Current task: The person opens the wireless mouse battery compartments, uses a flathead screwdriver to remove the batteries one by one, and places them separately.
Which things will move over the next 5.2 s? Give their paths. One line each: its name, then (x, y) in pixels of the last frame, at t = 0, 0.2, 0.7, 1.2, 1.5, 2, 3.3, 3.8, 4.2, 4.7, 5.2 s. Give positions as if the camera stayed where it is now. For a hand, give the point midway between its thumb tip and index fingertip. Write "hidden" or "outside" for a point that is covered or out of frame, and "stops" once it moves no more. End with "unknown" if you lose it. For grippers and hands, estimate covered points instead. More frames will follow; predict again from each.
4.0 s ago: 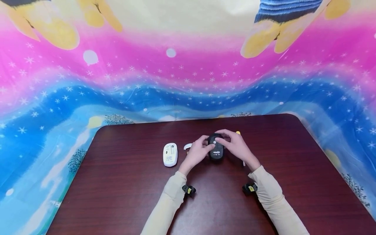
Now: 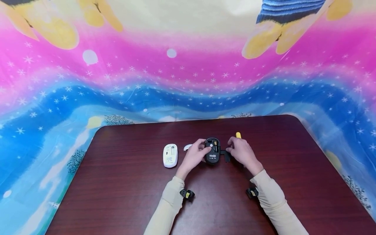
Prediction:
yellow-handled screwdriver: (240, 143) (240, 143) (240, 144) (240, 144) (241, 143) (240, 129) (234, 131) (228, 134) (225, 135) (230, 131) (240, 127)
right hand: (230, 147) (234, 144) (241, 144) (242, 145) (244, 145) (242, 131) (235, 129) (229, 132) (223, 135) (227, 132) (237, 127)

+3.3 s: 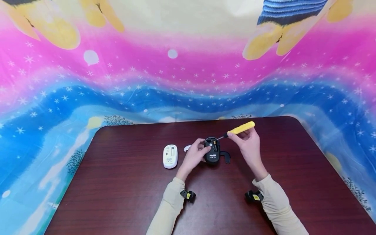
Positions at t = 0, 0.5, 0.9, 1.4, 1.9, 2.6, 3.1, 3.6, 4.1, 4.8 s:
yellow-handled screwdriver: (234, 132) (228, 135) (226, 136) (231, 132) (240, 128) (242, 129) (245, 129) (247, 133) (246, 144) (248, 147)
right hand: (236, 130) (229, 133) (224, 136) (227, 133) (237, 128) (239, 128) (241, 127) (245, 134) (247, 148) (251, 147)

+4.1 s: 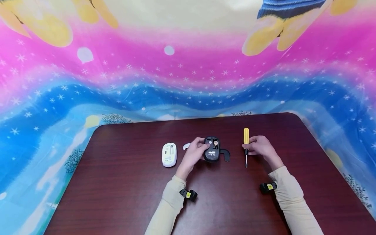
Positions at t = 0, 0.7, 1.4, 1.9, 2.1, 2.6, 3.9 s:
black wireless mouse: (212, 149) (211, 149) (212, 149) (212, 149) (212, 149) (211, 150) (217, 156)
black and gold battery: (216, 144) (216, 144) (216, 144) (216, 144) (216, 144) (215, 145) (235, 150)
left hand: (211, 143) (210, 143) (210, 143) (211, 143) (211, 143) (210, 144) (216, 149)
right hand: (247, 146) (251, 145) (227, 139) (219, 142) (217, 143) (215, 145) (235, 146)

